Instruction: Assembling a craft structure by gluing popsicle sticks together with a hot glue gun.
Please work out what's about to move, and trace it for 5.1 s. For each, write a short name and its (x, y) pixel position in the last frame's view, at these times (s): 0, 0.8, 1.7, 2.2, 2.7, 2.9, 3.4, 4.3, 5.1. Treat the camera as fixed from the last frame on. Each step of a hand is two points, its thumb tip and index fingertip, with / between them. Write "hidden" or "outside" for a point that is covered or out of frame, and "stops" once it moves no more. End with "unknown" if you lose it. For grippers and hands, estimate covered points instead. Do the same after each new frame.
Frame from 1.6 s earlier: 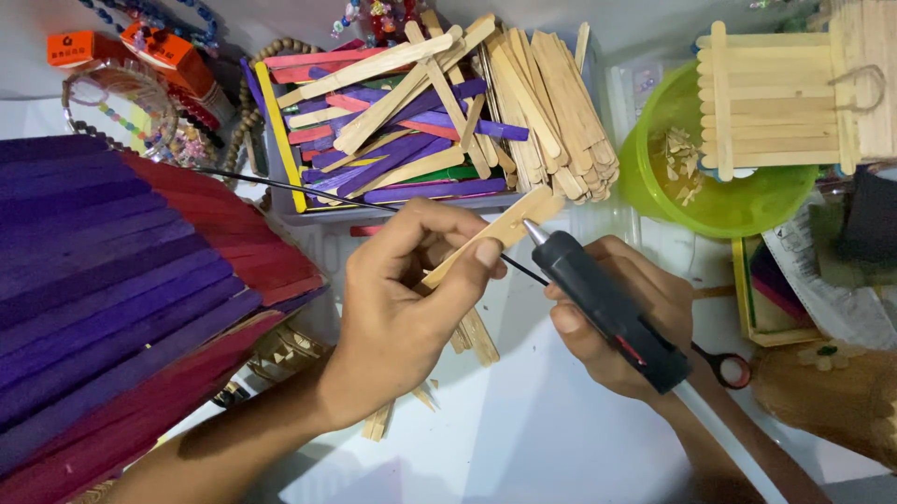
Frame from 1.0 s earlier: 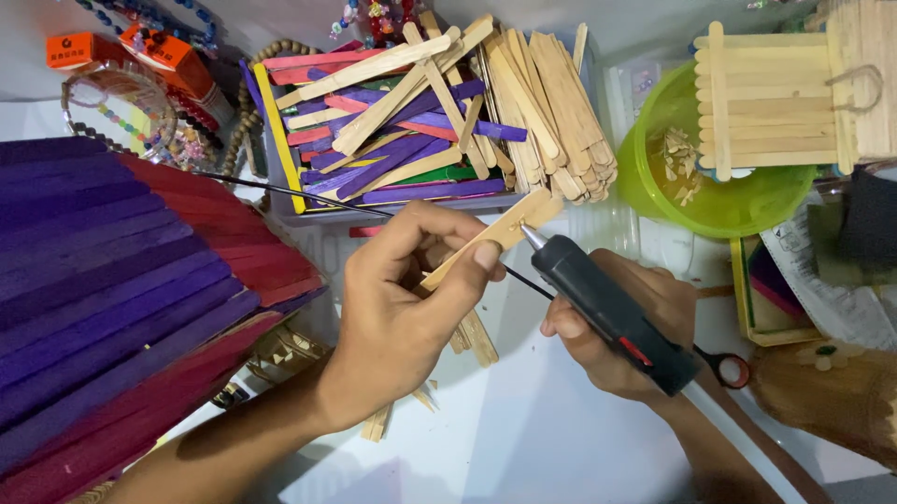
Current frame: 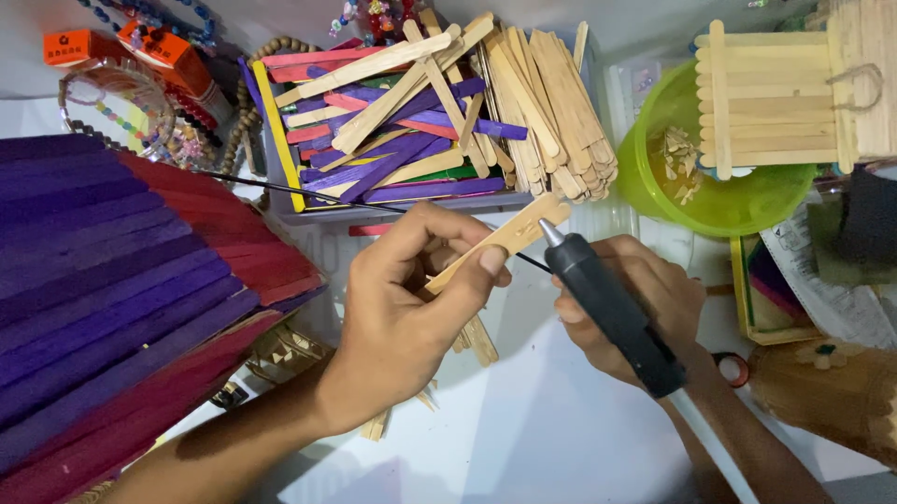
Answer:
black hot glue gun: (611, 311) (620, 319) (605, 316) (626, 312) (604, 320) (607, 322) (597, 313) (594, 303) (593, 306)
right hand: (562, 289)/(569, 288) (581, 268)/(591, 292) (580, 274)/(591, 270) (575, 281)/(608, 282) (565, 284)/(589, 287) (560, 303)/(572, 273) (564, 284)/(574, 280) (557, 286)/(570, 273) (575, 281)/(594, 304)

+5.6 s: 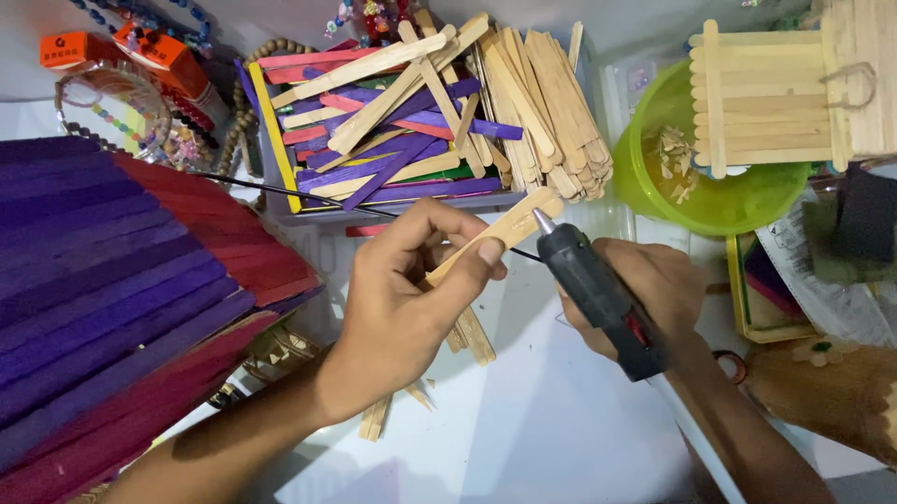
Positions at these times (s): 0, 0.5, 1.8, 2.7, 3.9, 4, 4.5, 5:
black hot glue gun: (600, 298) (598, 303) (607, 311) (590, 321) stops
right hand: (597, 249)/(587, 282) (572, 289)/(598, 306) (584, 314)/(612, 304) (570, 314)/(599, 305) (573, 292)/(577, 294) (575, 294)/(586, 303) (575, 298)/(577, 297) (580, 291)/(588, 299)

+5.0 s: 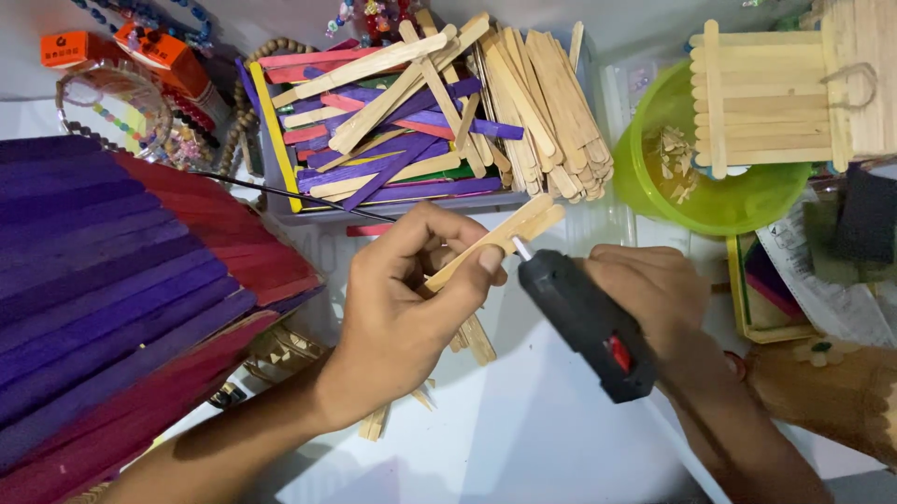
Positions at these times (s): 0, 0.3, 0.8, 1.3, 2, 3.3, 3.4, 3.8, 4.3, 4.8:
black hot glue gun: (586, 322) (586, 325) (609, 314) (605, 316) (609, 316) (590, 322) (590, 322) (587, 320) (611, 322) (597, 316)
right hand: (580, 291)/(588, 299) (579, 299)/(585, 292) (585, 303)/(612, 308) (581, 316)/(619, 306) (586, 314)/(623, 310) (584, 302)/(582, 295) (580, 297)/(583, 291) (579, 298)/(575, 288) (585, 320)/(614, 318) (579, 315)/(600, 311)

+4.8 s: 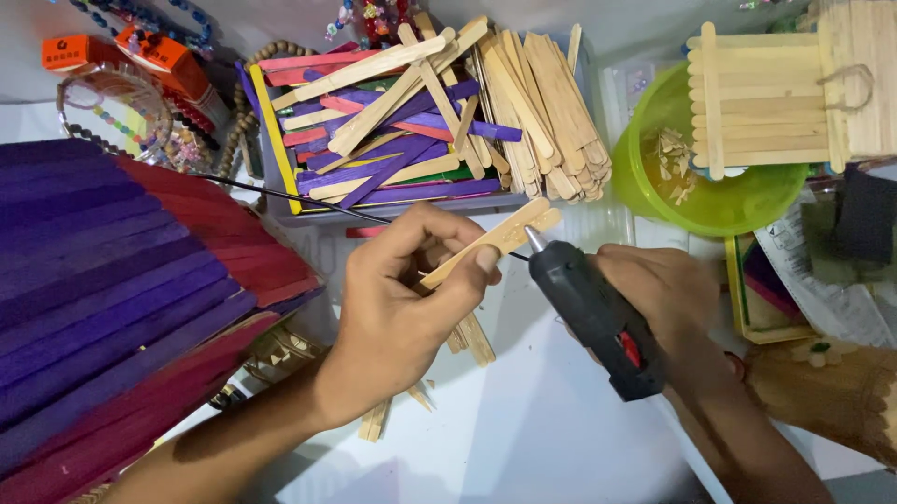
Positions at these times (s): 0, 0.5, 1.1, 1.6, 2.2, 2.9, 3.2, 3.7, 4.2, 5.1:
black hot glue gun: (596, 316) (700, 275) (688, 276) (688, 285) (682, 298) (686, 293) (681, 286) (683, 282) (677, 276) (685, 298)
pair of plain wooden popsicle sticks: (489, 245) (518, 274) (528, 285) (525, 286) (525, 287) (526, 288) (527, 284) (531, 286) (529, 280) (521, 285)
left hand: (490, 252)/(481, 260) (518, 280)/(509, 285) (529, 294)/(528, 293) (526, 295)/(525, 297) (523, 296)/(519, 302) (524, 299)/(519, 305) (525, 294)/(524, 295) (526, 304)/(526, 301) (524, 300)/(522, 296) (527, 290)/(524, 298)
right hand: (578, 316)/(599, 312) (623, 264)/(619, 245) (604, 271)/(618, 306) (604, 274)/(599, 278) (600, 279)/(602, 271) (602, 277)/(602, 277) (607, 273)/(602, 262) (604, 262)/(600, 255) (603, 268)/(595, 264) (601, 275)/(601, 264)

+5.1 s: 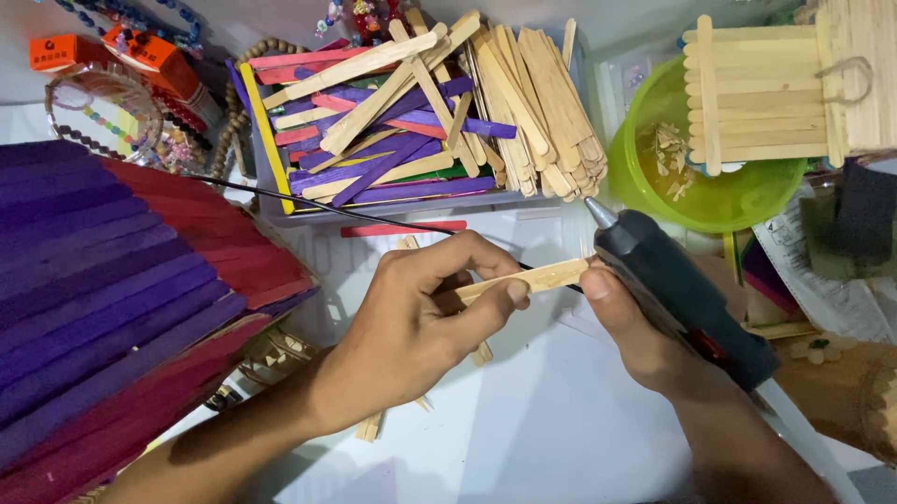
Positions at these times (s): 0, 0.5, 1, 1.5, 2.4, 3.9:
black hot glue gun: (681, 295) (675, 296) (663, 292) (660, 286) (674, 278) (729, 248)
pair of plain wooden popsicle sticks: (516, 284) (513, 282) (508, 282) (509, 282) (521, 282) (538, 275)
right hand: (596, 273)/(596, 261) (594, 272)/(595, 256) (590, 270)/(587, 258) (586, 266)/(583, 254) (598, 260)/(592, 262) (631, 242)/(633, 282)

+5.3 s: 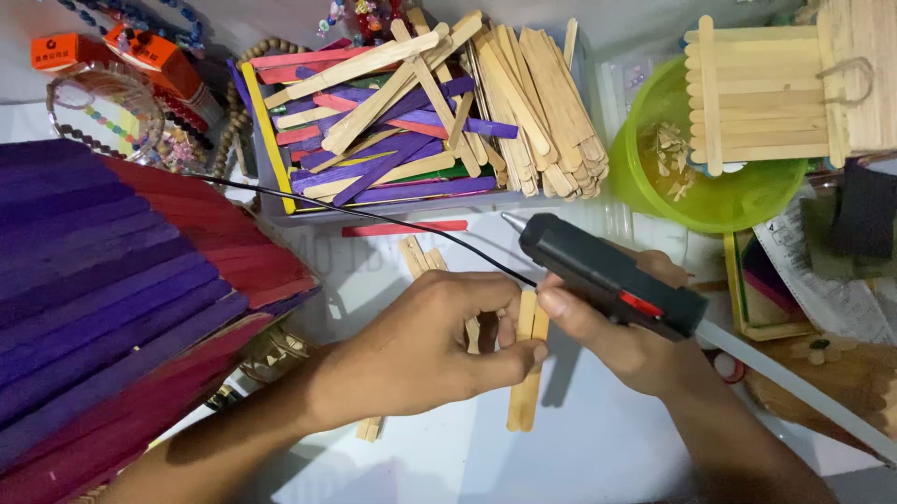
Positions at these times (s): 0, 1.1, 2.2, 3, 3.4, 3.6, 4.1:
black hot glue gun: (610, 274) (657, 265) (653, 268) (619, 326) (624, 319) stops
pair of plain wooden popsicle sticks: (528, 360) (527, 294) (526, 295) (491, 254) stops
left hand: (537, 350)/(493, 348) (529, 296)/(525, 294) (531, 303)/(525, 307) (495, 267)/(490, 270) (496, 269)/(490, 274) stops
right hand: (551, 293)/(548, 289) (574, 267)/(582, 308) (570, 270)/(583, 310) (565, 325)/(575, 305) (576, 336)/(586, 325) stops

